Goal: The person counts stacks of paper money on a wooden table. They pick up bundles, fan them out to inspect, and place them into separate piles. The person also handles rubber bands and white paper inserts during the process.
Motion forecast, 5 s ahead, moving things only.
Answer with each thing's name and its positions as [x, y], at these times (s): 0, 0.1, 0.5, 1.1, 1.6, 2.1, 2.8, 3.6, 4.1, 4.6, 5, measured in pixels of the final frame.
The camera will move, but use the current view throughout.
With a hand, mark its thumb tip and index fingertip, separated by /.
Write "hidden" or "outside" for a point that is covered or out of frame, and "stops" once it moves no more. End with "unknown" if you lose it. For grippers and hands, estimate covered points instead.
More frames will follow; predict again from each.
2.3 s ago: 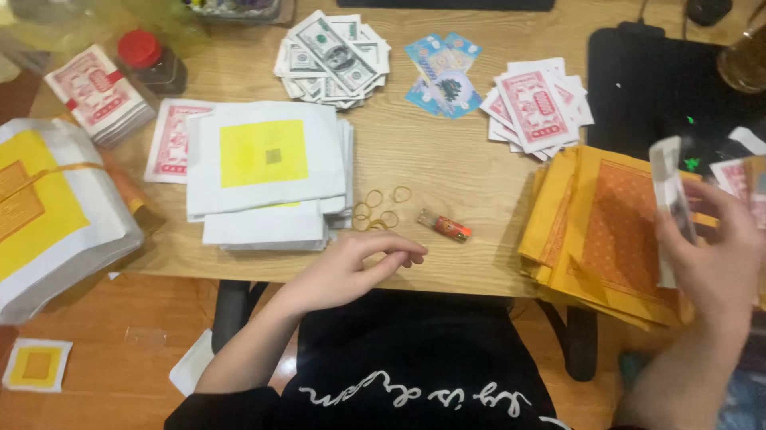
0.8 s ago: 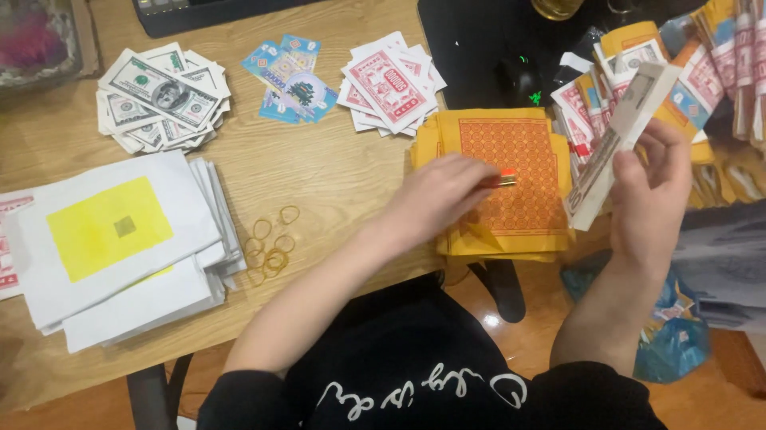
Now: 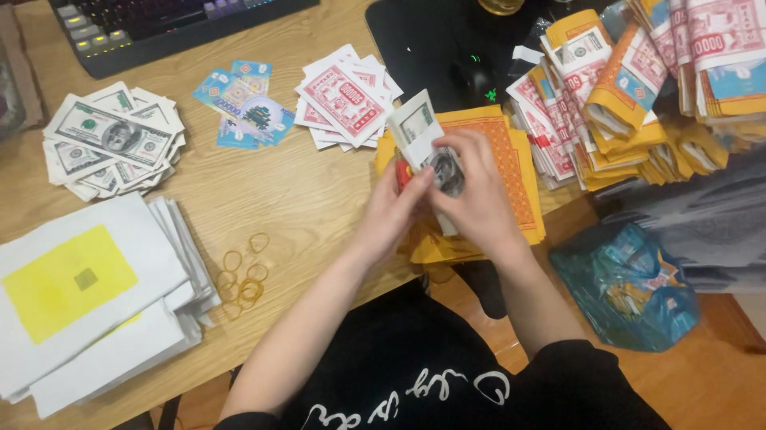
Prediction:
stack of imitation dollar bills: [431, 161] [413, 180] [350, 221] [300, 250] [282, 264] [296, 275] [283, 274] [292, 296] [277, 302] stops
small red lighter: [403, 174] hidden hidden hidden hidden hidden [469, 105] [458, 151] stops
bundle of red, blue and yellow joss paper: [725, 54] [725, 54] [588, 96] [507, 122] [459, 193] stops
left hand: [429, 169]/[428, 156] [413, 167]/[410, 163] [336, 207]/[341, 200] [279, 239]/[294, 226] [260, 246]/[277, 229] [275, 246]/[299, 240] [226, 255]/[281, 222] [267, 273]/[290, 233] [254, 274]/[282, 236] [260, 282]/[276, 234] [262, 280]/[274, 233]

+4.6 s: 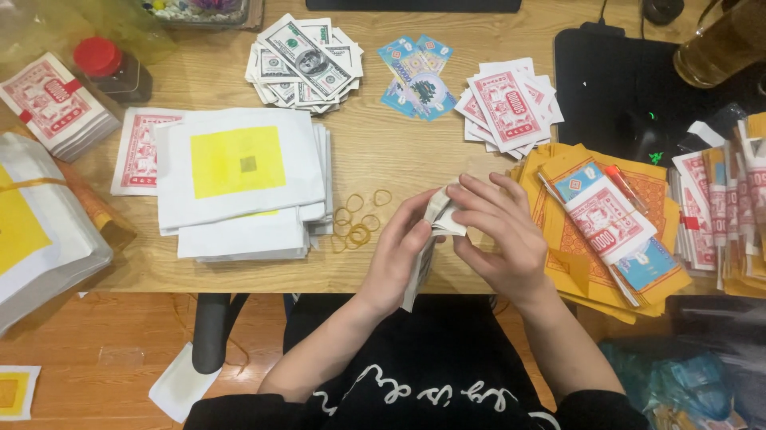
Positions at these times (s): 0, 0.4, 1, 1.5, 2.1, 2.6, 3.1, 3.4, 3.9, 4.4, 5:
stack of imitation dollar bills: [426, 242] [426, 240] [423, 251] [424, 254] [428, 255] [424, 252] [429, 254] [431, 255] [418, 245] [430, 259] [422, 259]
left hand: [428, 219]/[440, 188] [428, 219]/[438, 187] [428, 214]/[452, 199] [431, 216]/[450, 206] [437, 232]/[442, 200] [419, 219]/[427, 220] [413, 215]/[424, 216] [415, 218]/[427, 216] [421, 214]/[428, 206] [427, 227]/[427, 235] [434, 221]/[429, 231]
right hand: [450, 220]/[450, 218] [446, 218]/[452, 203] [430, 237]/[439, 229] [434, 249]/[436, 238] [441, 245]/[438, 240] [426, 239]/[433, 243] [437, 238]/[432, 238] [442, 237]/[436, 237] [440, 244]/[430, 242] [448, 249]/[424, 237] [439, 259]/[422, 232]

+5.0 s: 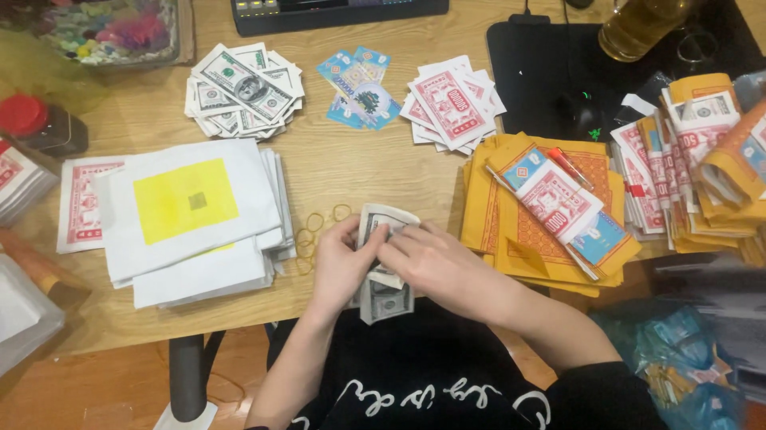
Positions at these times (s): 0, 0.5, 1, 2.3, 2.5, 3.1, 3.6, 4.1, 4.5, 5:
stack of imitation dollar bills: [384, 268] [377, 263] [385, 252] [367, 234] [367, 233] [347, 240] [357, 249] [362, 241] [361, 236] [368, 238]
small red lighter: [570, 168] [570, 168] [570, 168] [570, 168] [570, 168] [564, 160] [529, 161] [471, 165] [454, 171] [366, 232]
dollar bill bundle with white band: hidden hidden hidden [472, 83] [471, 87] [469, 104] stops
left hand: [389, 228]/[386, 238] [382, 230]/[376, 250] [396, 231]/[388, 254] [357, 207]/[335, 204] [358, 208]/[335, 204] [329, 205]/[345, 194] [344, 215]/[374, 205] [339, 208]/[379, 198] [336, 207]/[374, 188] [330, 205]/[387, 190]
right hand: [402, 264]/[379, 241] [390, 255]/[376, 244] [393, 264]/[385, 262] [490, 77]/[494, 68] [488, 83]/[494, 72] [562, 163]/[574, 165] [524, 172]/[536, 150] [466, 177]/[479, 161] [445, 188]/[457, 161] [365, 245]/[356, 225]

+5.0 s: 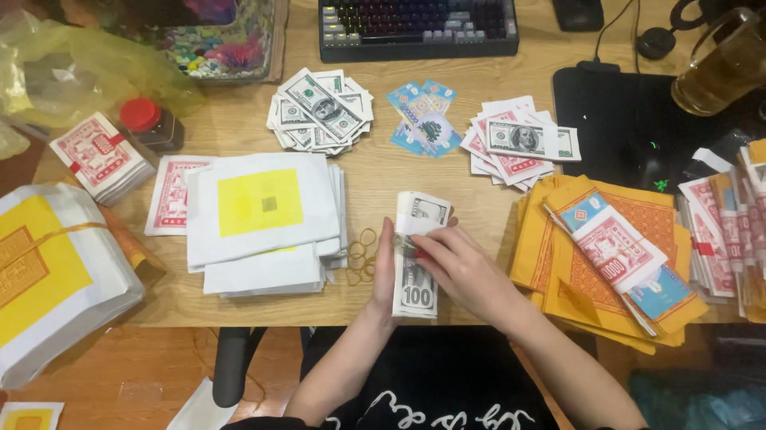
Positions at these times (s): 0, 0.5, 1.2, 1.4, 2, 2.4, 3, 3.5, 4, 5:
stack of imitation dollar bills: [419, 254] [430, 252] [416, 243] [413, 244] [421, 248] [428, 261] [422, 272] [417, 265] [416, 256] [407, 262]
small red lighter: [415, 248] [440, 246] [438, 247] [426, 249] [423, 260] [441, 270] [414, 290] [421, 268] [404, 254] [418, 261]
left hand: [388, 218]/[442, 211] [424, 236]/[432, 217] [398, 224]/[443, 214] [401, 227]/[442, 207] [389, 234]/[436, 224] [422, 244]/[459, 226] [398, 235]/[450, 221] [396, 230]/[441, 228] [386, 215]/[436, 215] [376, 220]/[448, 227]
right hand: [419, 260]/[413, 240] [428, 263]/[429, 237] [439, 262]/[436, 238] [436, 262]/[429, 239] [425, 269]/[426, 250] [431, 282]/[436, 265] [429, 290]/[413, 273] [433, 273]/[425, 253] [411, 266]/[409, 248] [416, 275]/[411, 260]

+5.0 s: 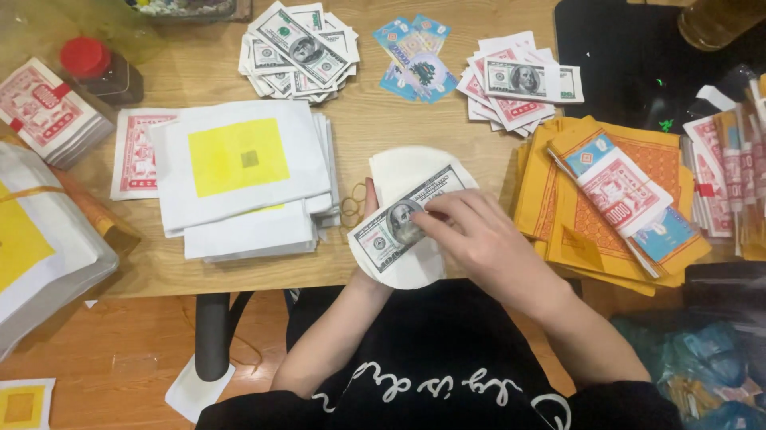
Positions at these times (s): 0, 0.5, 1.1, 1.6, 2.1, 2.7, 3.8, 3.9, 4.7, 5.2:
stack of imitation dollar bills: [412, 219] [419, 238] [406, 225] [398, 227] [408, 225] [439, 181] [416, 243] [418, 241] [442, 192] [442, 190]
small red lighter: [425, 216] [405, 242] [392, 253] [402, 266] [406, 244] [434, 201] [488, 168] stops
left hand: [374, 176]/[451, 181] [365, 179]/[443, 179] [349, 197]/[423, 200] [356, 185]/[426, 188] [368, 182]/[423, 178] [423, 208]/[415, 192] [403, 232]/[406, 152] [402, 226]/[404, 146] [424, 203]/[414, 198] [421, 202]/[411, 201]
right hand: [425, 231]/[419, 215] [408, 235]/[412, 215] [396, 242]/[401, 223] [420, 249]/[408, 241] [399, 242]/[411, 217] [425, 202]/[446, 179] [438, 245]/[426, 179] [435, 245]/[424, 170] [462, 192]/[498, 119] [467, 187]/[493, 127]

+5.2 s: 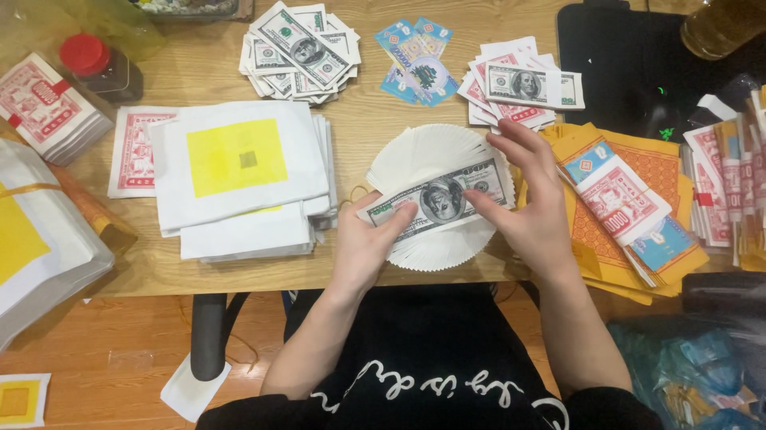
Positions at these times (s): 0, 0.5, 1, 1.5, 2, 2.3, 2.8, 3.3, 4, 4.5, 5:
thin bunch of dollar bills: hidden hidden hidden [435, 195] [459, 201] [460, 194] [458, 208] [439, 211] [327, 32] [304, 52] [304, 52]
left hand: [419, 207]/[410, 205] [421, 208]/[410, 208] [420, 209]/[410, 208] [420, 207]/[411, 204] [447, 205]/[436, 173] [462, 179]/[464, 173] [466, 239]/[491, 219] [448, 238]/[475, 202] [410, 232]/[430, 212] [431, 222]/[429, 211] [430, 216]/[430, 208]
right hand: [465, 192]/[492, 134] [469, 184]/[493, 133] [470, 179]/[486, 142] [473, 207]/[480, 163] [482, 195]/[513, 117] [466, 193]/[501, 107] [465, 188]/[466, 128] [479, 181]/[467, 133] [359, 2]/[364, 1] [402, 33]/[414, 36] [491, 150]/[461, 138]

